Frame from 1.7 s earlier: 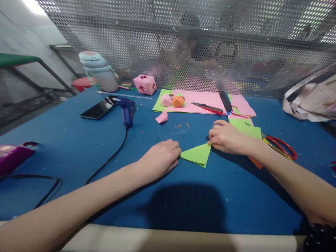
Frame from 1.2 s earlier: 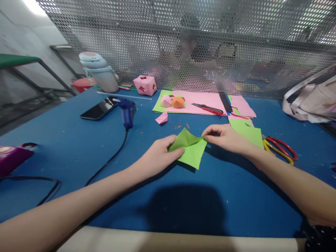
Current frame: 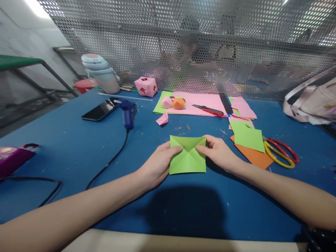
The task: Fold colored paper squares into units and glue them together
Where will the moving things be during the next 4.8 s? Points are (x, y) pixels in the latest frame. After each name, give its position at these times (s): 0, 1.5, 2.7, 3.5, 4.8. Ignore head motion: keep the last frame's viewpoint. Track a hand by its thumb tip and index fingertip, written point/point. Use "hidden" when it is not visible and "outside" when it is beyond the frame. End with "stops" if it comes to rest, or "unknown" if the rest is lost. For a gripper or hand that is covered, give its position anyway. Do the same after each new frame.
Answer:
green origami paper square: (188, 154) (187, 155) (187, 155) (191, 163) (194, 171)
left hand: (186, 148)/(191, 141) (188, 157)/(193, 143) (185, 151)/(190, 142) (186, 152)/(189, 143) (192, 156)/(193, 161)
right hand: (197, 147)/(194, 144) (196, 150)/(194, 148) (197, 145)/(195, 147) (198, 145)/(196, 147) (193, 152)/(197, 156)

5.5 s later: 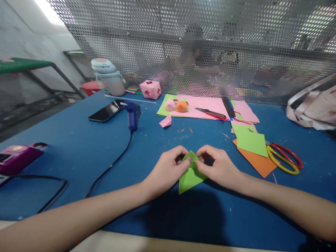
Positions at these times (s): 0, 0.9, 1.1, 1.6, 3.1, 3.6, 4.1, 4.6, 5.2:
green origami paper square: (191, 174) (190, 177) (190, 177) (192, 172) (191, 171) (191, 170) (192, 168) (191, 167) (193, 165)
left hand: (191, 158)/(191, 162) (192, 164)/(188, 168) (192, 164)/(191, 168) (191, 160)/(191, 164) (189, 161)/(194, 159) (188, 162)/(193, 161) (191, 159)/(195, 159) (193, 157)/(194, 158) (192, 159)/(194, 156)

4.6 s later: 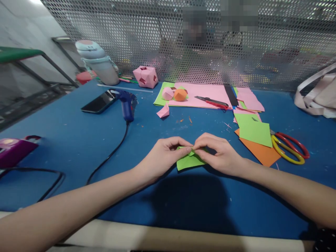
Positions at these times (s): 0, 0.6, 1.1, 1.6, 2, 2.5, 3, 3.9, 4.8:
left hand: (192, 148)/(194, 150) (191, 150)/(193, 147) (192, 145)/(197, 144) (191, 146)/(196, 147) (193, 151)/(196, 150) (192, 150)/(196, 153) (190, 153)/(192, 155) (189, 151)/(195, 151) (188, 153)/(193, 157)

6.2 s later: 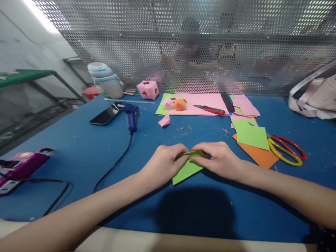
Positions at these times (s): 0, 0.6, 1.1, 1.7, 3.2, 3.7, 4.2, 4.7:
green origami paper square: (188, 167) (191, 157) (194, 159) (198, 162) (195, 157) (196, 161) stops
left hand: (188, 156)/(189, 160) (190, 150)/(185, 150) (193, 154)/(194, 155) (194, 155)/(199, 146) (187, 147)/(186, 152) (188, 149)/(191, 149) (191, 151)/(195, 148) (190, 151)/(196, 150)
right hand: (193, 159)/(191, 157) (197, 152)/(193, 140) (196, 153)/(193, 149) (195, 153)/(192, 152) (203, 150)/(192, 151) (198, 151)/(194, 150) stops

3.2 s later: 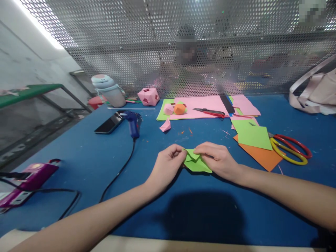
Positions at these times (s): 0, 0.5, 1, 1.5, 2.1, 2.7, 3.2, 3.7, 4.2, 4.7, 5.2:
green origami paper square: (196, 161) (198, 165) (198, 164) (198, 165) (199, 167) (199, 168) (200, 168) (199, 169) (198, 166) (196, 160) (197, 161)
left hand: (188, 151)/(188, 156) (189, 153)/(192, 153) (192, 155)/(196, 151) (191, 155)/(197, 153) (191, 155)/(194, 159) (192, 155)/(198, 155) (190, 155)/(196, 152) (190, 156)/(194, 160) (189, 155)/(192, 156) (189, 155)/(185, 159) (194, 154)/(193, 151)
right hand: (204, 154)/(193, 155) (198, 155)/(195, 154) (199, 154)/(194, 153) (199, 153)/(194, 152) (198, 154)/(197, 160) (198, 155)/(197, 160) (198, 155)/(197, 159) (198, 156)/(196, 160) (196, 158)/(195, 158) (199, 153)/(196, 155) (197, 151)/(194, 157)

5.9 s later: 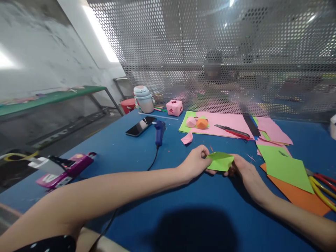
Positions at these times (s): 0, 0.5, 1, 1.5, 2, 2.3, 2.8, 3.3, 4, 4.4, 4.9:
green origami paper square: (220, 162) (216, 153) (216, 155) (215, 156) (214, 158) (214, 158) (214, 159) (213, 157) (215, 158) (214, 155) (213, 154)
left hand: (215, 161)/(209, 156) (215, 153)/(209, 150) (218, 156)/(212, 153) (217, 155)/(213, 154) (216, 150)/(216, 156) (212, 149)/(218, 152) (212, 149)/(217, 157) (212, 148)/(218, 152) (214, 149)/(220, 152) (211, 148)/(214, 149) (210, 146)/(213, 150)
right hand: (235, 158)/(225, 164) (218, 152)/(216, 146) (217, 153)/(214, 149) (219, 151)/(218, 152) (221, 154)/(215, 151) (223, 154)/(213, 149) (222, 154)/(215, 149) (223, 155)/(214, 149) (222, 151)/(215, 147) (220, 152)/(213, 148) (219, 153)/(213, 150)

